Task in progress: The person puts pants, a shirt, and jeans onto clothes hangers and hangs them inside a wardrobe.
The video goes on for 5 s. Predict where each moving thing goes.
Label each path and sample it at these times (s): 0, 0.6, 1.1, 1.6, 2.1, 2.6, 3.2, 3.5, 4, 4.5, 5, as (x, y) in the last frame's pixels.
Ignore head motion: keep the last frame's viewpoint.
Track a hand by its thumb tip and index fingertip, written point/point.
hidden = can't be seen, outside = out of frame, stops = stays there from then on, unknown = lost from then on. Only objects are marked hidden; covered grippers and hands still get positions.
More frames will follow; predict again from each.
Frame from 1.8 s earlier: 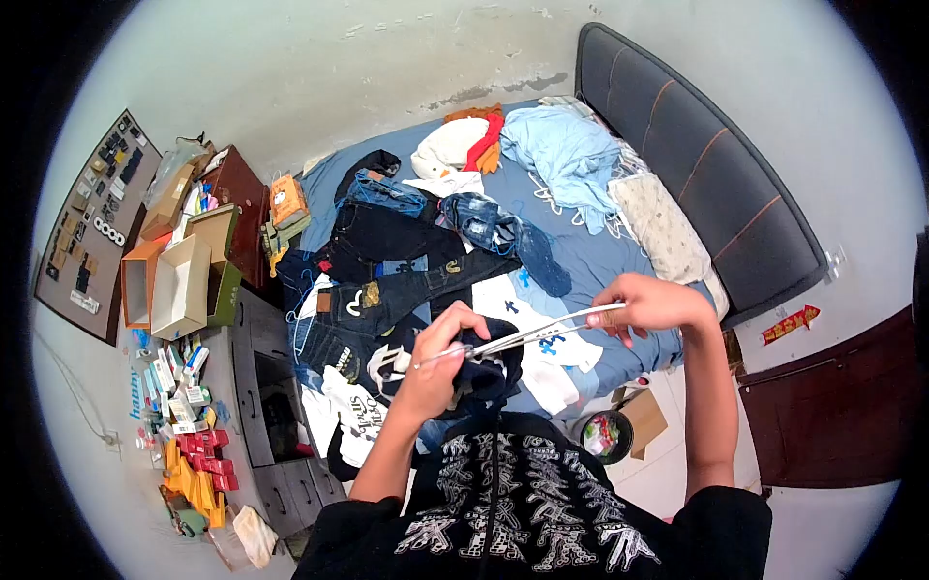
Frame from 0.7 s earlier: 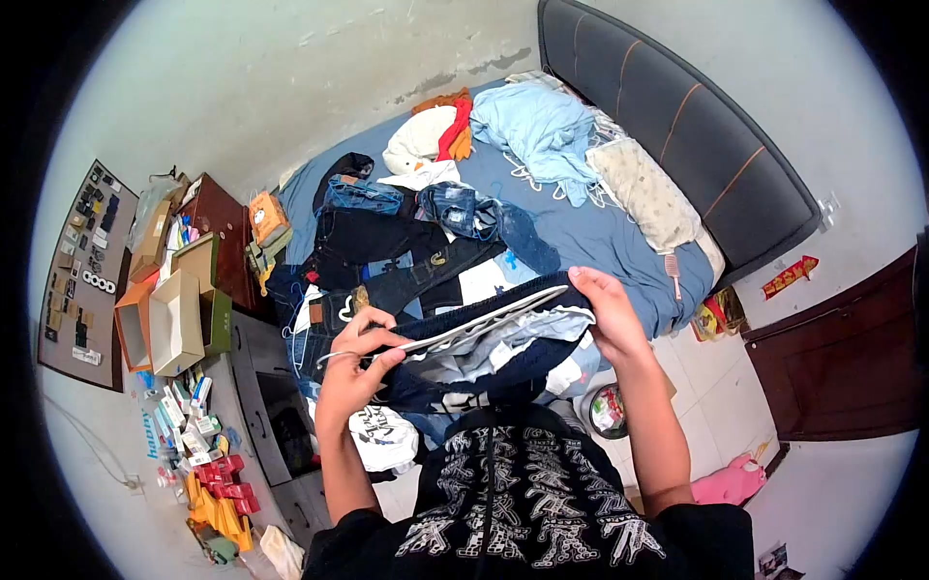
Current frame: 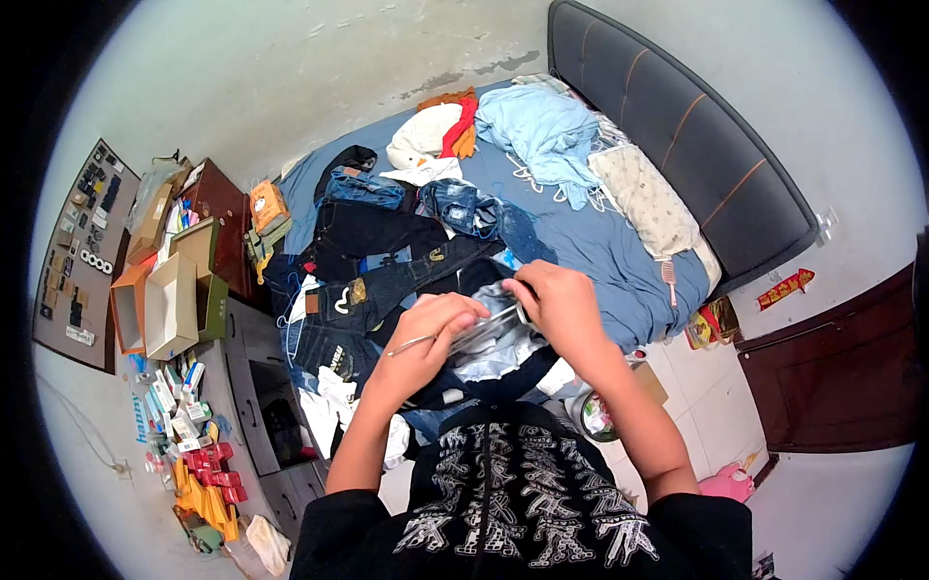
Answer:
navy shorts with white stripes: (491, 348) (479, 386) (480, 356) (470, 323) (486, 333) (481, 330) (477, 338) (484, 351) (487, 364) (670, 400) outside
white plastic hanger: (486, 320) (492, 361) (486, 312) (495, 280) (478, 317) (495, 316) (495, 321) (520, 346) (514, 305) (720, 357) outside
left hand: (476, 317)/(473, 317) (497, 320)/(488, 336) (448, 351)/(443, 289) (315, 325)/(319, 319) (387, 352)/(374, 316) (389, 359)/(374, 316) (356, 354)/(329, 349) (396, 395)/(332, 365) (392, 354)/(363, 338) (589, 323)/(581, 290) (789, 478)/(786, 475)
right hand: (512, 280)/(526, 282) (496, 312)/(492, 297) (553, 295)/(567, 291) (592, 279)/(593, 273) (620, 296)/(587, 274) (634, 289)/(607, 265) (606, 314)/(583, 285) (618, 321)/(603, 292) (621, 323)/(628, 309) (764, 422)/(763, 417) outside

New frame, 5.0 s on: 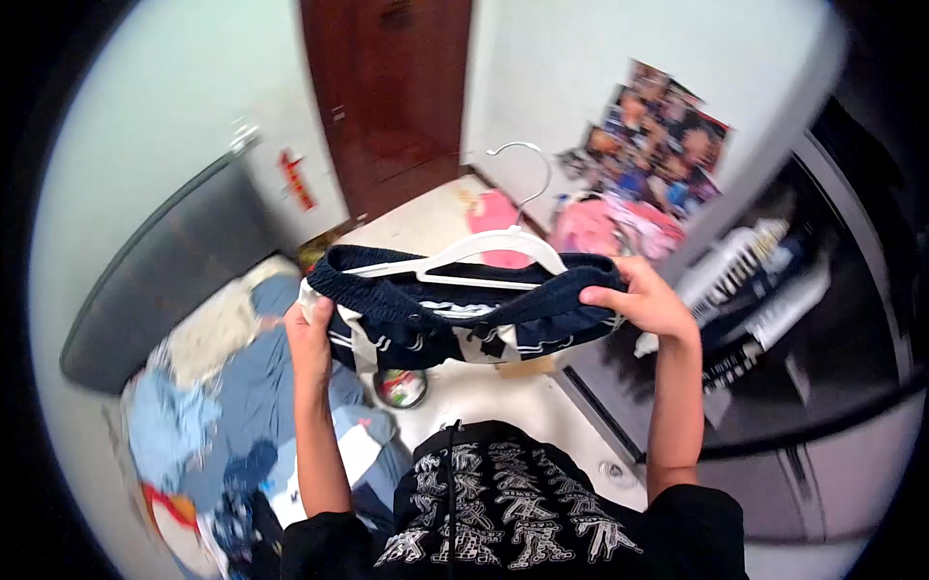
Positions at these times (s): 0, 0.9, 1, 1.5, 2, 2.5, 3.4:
navy shorts with white stripes: (464, 319) (698, 419) (698, 417) (722, 384) (712, 357) (724, 300) (739, 236)
white plastic hanger: (486, 255) (731, 364) (722, 356) (727, 335) (725, 291) (747, 245) hidden
left hand: (321, 293)/(331, 286) (674, 303)/(675, 309) (675, 306)/(676, 307) (690, 290)/(693, 300) (700, 263)/(699, 267) (695, 266)/(700, 243) (684, 256)/(675, 228)
right hand: (582, 296)/(570, 279) (748, 484)/(736, 473) (739, 480)/(725, 470) (766, 444)/(758, 443) (749, 394)/(739, 385) (747, 328)/(726, 319) (783, 220)/(767, 213)

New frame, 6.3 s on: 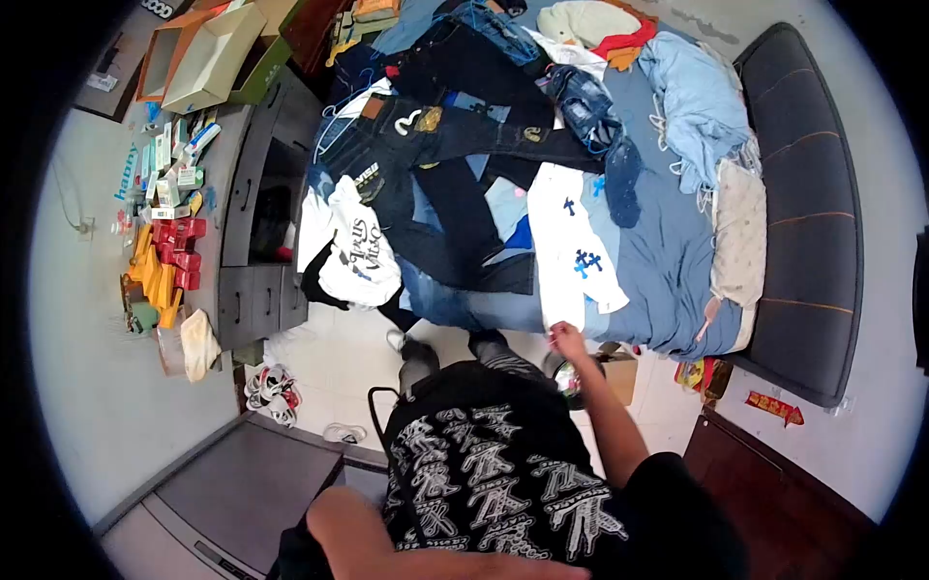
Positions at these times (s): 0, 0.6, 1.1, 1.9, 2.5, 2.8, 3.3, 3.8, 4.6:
white printed T-shirt: (359, 249) (359, 249) (362, 233) (447, 193) (430, 259) (427, 265) (417, 248) (405, 225) (387, 216)
left hand: outside (83, 258)/(103, 186) (384, 258)/(364, 239) (434, 217)/(427, 215) (362, 308)/(363, 307) (363, 302)/(354, 300) (427, 279)/(418, 262) (335, 237)/(339, 238) (300, 141)/(302, 117)
right hand: (553, 322)/(548, 328) (509, 353)/(510, 356) (487, 327)/(487, 330) (453, 221)/(456, 215) (451, 267)/(454, 270) (478, 275)/(485, 275) (458, 270)/(465, 272) (508, 208)/(509, 210) (493, 132)/(506, 149)

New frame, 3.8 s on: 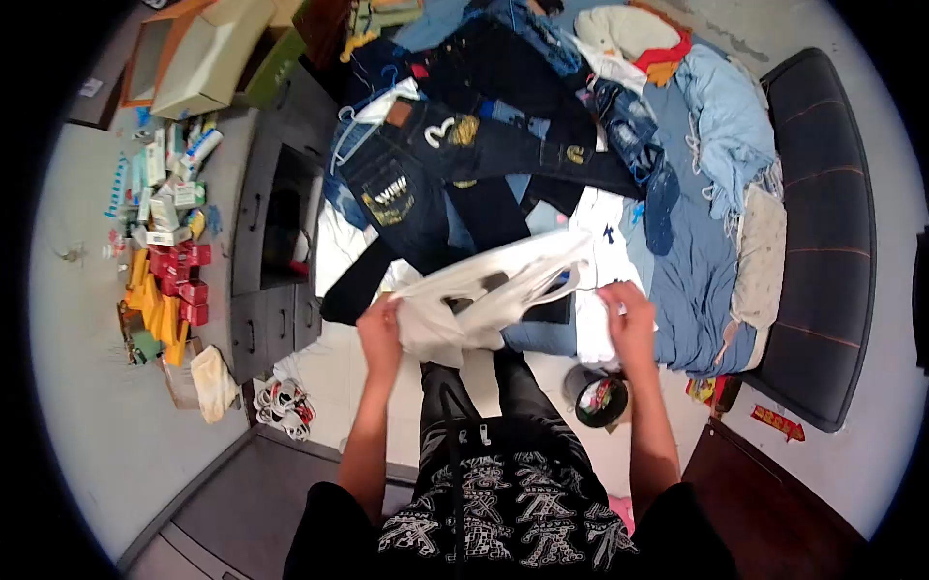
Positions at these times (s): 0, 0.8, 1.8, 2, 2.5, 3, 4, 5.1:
white printed T-shirt: (486, 297) (604, 427) (402, 381) (398, 352) (462, 437) (488, 412) (541, 467) (559, 534)
white plastic hanger: (530, 273) (678, 444) (819, 487) (813, 542) hidden hidden hidden (706, 552)
left hand: (391, 298)/(394, 297) (425, 269)/(427, 227) (428, 355)/(402, 316) (316, 309)/(311, 295) (254, 457)/(255, 413) (390, 355)/(377, 332) (477, 398)/(501, 390) outside
right hand: (608, 291)/(608, 292) (763, 404)/(754, 401) (887, 441)/(841, 491) unknown

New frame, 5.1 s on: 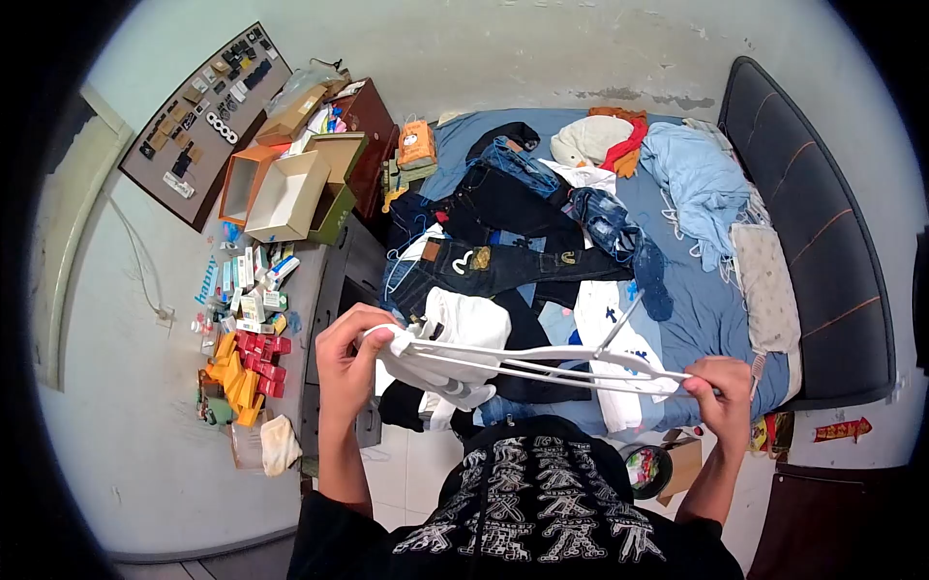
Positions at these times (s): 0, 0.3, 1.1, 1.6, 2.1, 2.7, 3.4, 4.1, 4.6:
white printed T-shirt: (450, 351) (471, 347) (462, 383) (455, 393) (474, 384) (511, 366) (517, 383) (495, 377) (506, 362)
white plastic hanger: (552, 367) (544, 338) (492, 336) (486, 322) (476, 337) (467, 354) (478, 384) (482, 346) (513, 326)
left hand: (389, 322)/(390, 325) (425, 311)/(427, 307) (458, 335)/(450, 326) (418, 338)/(426, 349) (398, 346)/(401, 357) (418, 362)/(424, 350) (452, 392)/(484, 362) (485, 355)/(473, 351) (402, 358)/(391, 335)
right hand: (681, 378)/(689, 375) (666, 350)/(678, 347) (595, 325)/(603, 325) (750, 306)/(742, 285) (587, 324)/(566, 318) (638, 304)/(587, 309) (585, 340)/(598, 345) (552, 352)/(554, 320) (616, 344)/(611, 336)

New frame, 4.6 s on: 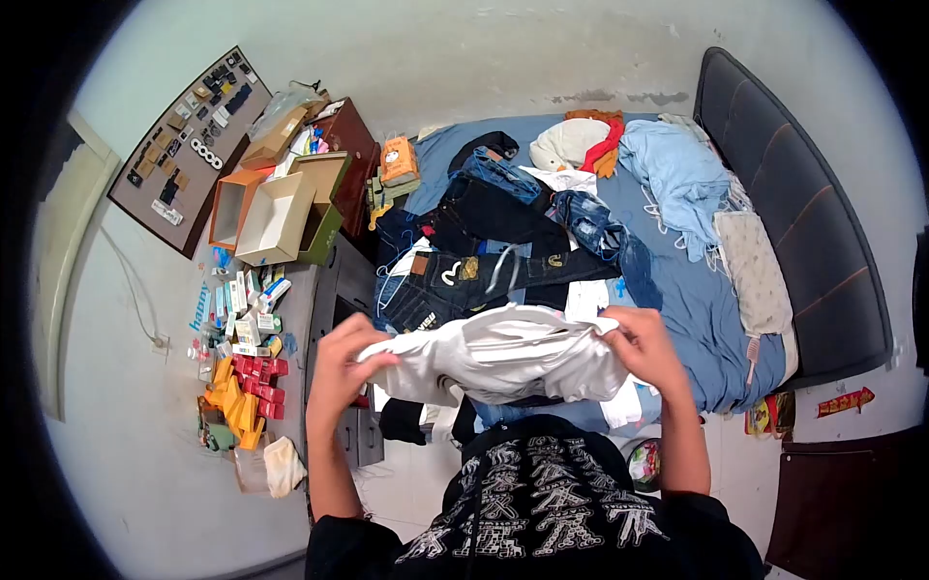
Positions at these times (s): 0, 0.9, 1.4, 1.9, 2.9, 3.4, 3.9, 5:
white printed T-shirt: (501, 357) (484, 444) outside outside outside outside outside outside
white plastic hanger: (505, 322) (545, 484) outside outside outside outside outside hidden
left hand: (401, 361)/(388, 340) (430, 348)/(452, 315) (522, 480)/(529, 469) outside outside outside outside outside
right hand: (605, 331)/(600, 324) (572, 558)/(576, 551) outside outside unknown

